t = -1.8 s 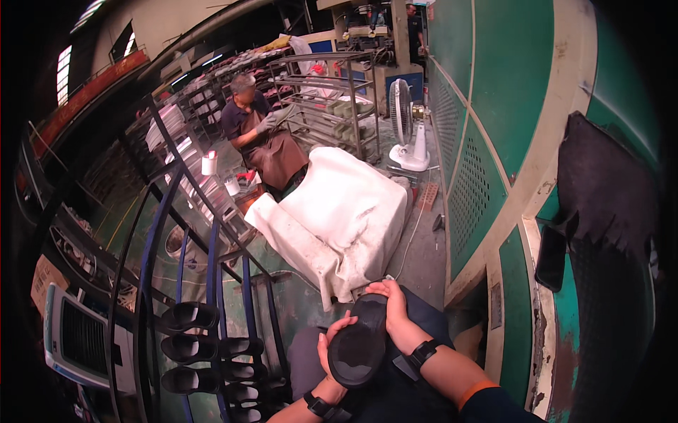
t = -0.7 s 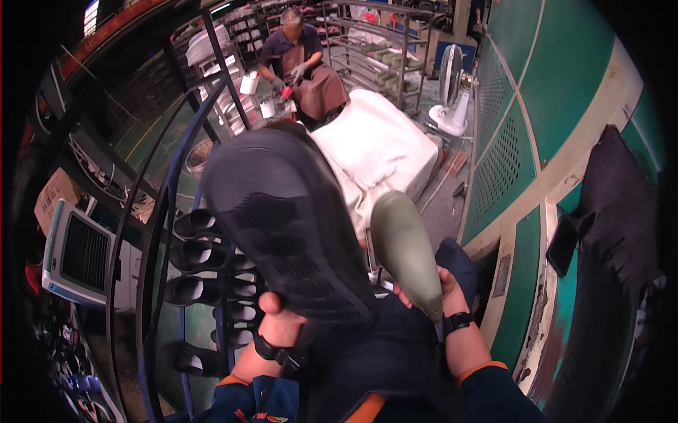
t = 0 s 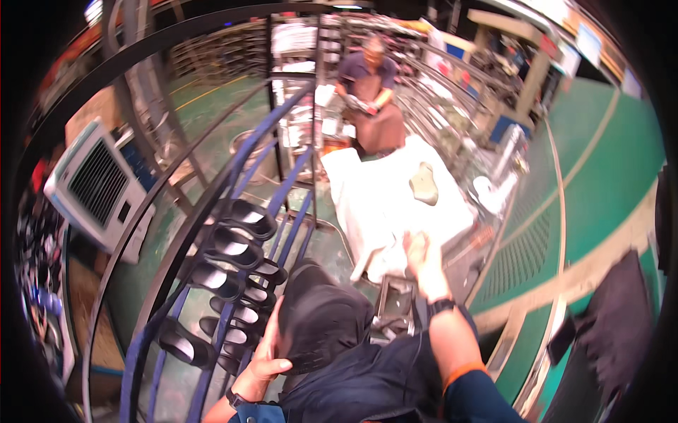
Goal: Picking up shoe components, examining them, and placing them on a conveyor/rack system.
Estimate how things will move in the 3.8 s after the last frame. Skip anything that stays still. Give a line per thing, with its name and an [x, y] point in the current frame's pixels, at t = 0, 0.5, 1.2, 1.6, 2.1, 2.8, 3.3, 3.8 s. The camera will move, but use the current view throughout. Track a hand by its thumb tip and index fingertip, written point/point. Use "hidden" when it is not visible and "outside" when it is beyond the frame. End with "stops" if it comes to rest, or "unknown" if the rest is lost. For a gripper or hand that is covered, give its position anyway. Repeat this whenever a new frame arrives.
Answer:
black slip-on shoe: [309, 323] [310, 316] [219, 342] [178, 311] [192, 313] stops
dark fringed cloth curtain: [614, 323] [614, 323] [614, 323] [614, 323] [614, 323] [614, 323] [614, 323] [617, 291]
left hand: [287, 366]/[279, 302] [359, 347]/[336, 336] [272, 357]/[245, 364] [219, 316]/[211, 320] [214, 283]/[196, 268] [291, 292]/[292, 274] [357, 311]/[363, 296] [374, 309]/[378, 294]
right hand: [413, 231]/[402, 227] [365, 314]/[346, 299] [367, 302]/[350, 301] [370, 306]/[356, 305] unknown

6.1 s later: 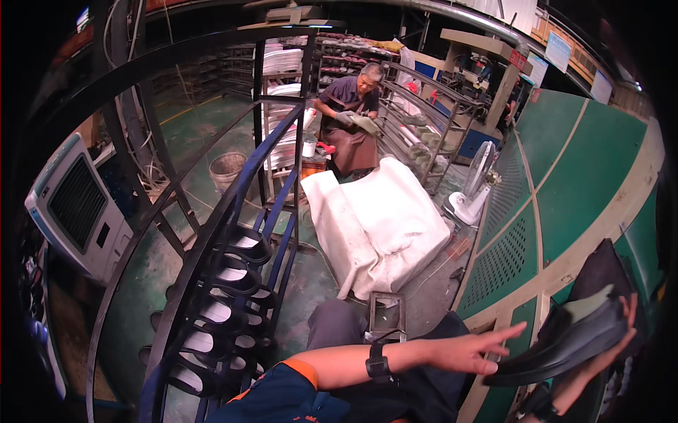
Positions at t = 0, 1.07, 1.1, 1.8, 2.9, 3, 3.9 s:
black slip-on shoe: [561, 344] [380, 357] [381, 355] [384, 359] [391, 357] [391, 358] [310, 322]
green shoe last: [588, 305] hidden hidden hidden hidden hidden [401, 283]
left hand: [489, 367]/[508, 314] [409, 308]/[412, 318] [409, 309]/[411, 320] [403, 311]/[407, 319] [380, 349]/[409, 362] [379, 349]/[410, 363] [304, 372]/[317, 327]
right hand: [630, 321]/[622, 293] [415, 315]/[405, 314] [415, 315]/[405, 315] [415, 314]/[403, 316] [437, 297]/[420, 300] [424, 304]/[412, 303] [451, 305]/[424, 298]

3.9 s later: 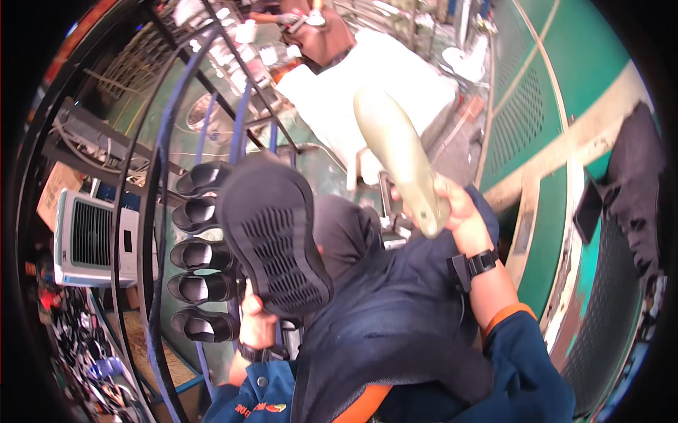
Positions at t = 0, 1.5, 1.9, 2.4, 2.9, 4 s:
black slip-on shoe: [273, 238] [210, 357] [206, 360] [206, 360] hidden hidden
green shoe last: [400, 159] [352, 101] [352, 101] [352, 101] [352, 101] hidden
left hand: [258, 301]/[278, 243] [235, 364]/[227, 369] [229, 331]/[224, 338] [237, 265]/[232, 262] [206, 81]/[200, 67] [177, 98]/[174, 106]
right hand: [438, 176]/[406, 172] [349, 248]/[336, 250] [341, 246]/[330, 248] [372, 218]/[360, 215] [538, 181]/[521, 179] [511, 237]/[512, 224]

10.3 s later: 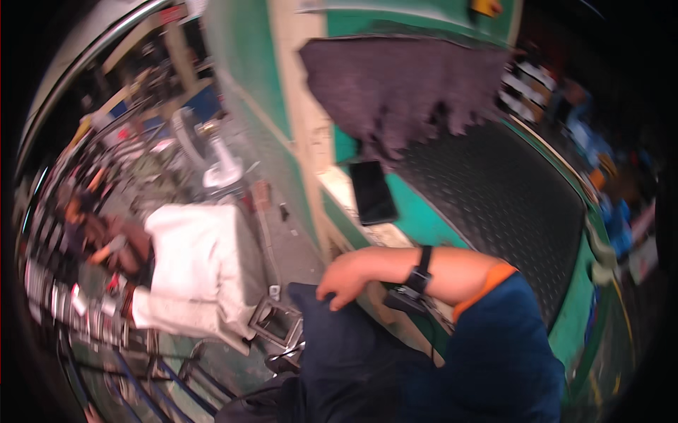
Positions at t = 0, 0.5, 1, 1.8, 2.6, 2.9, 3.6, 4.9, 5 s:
right hand: [337, 310]/[324, 298] [352, 301]/[341, 288] [355, 299]/[342, 286] [354, 299]/[341, 286] [349, 298]/[336, 286] stops

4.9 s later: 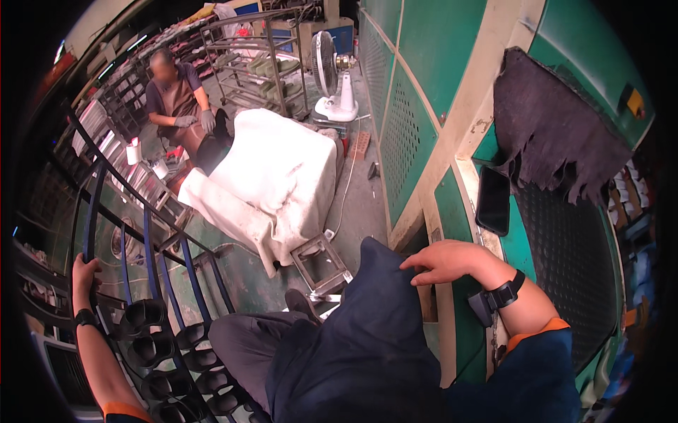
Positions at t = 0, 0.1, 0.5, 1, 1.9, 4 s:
left hand: [93, 260]/[88, 256] [94, 261]/[89, 255] [92, 257]/[85, 246] [96, 261]/[91, 257] [82, 249]/[80, 253] [78, 251]/[72, 253]
right hand: [414, 285]/[405, 267] [414, 284]/[404, 267] [408, 284]/[398, 266] [406, 282]/[396, 266] [416, 274]/[408, 259] [419, 271]/[416, 256]

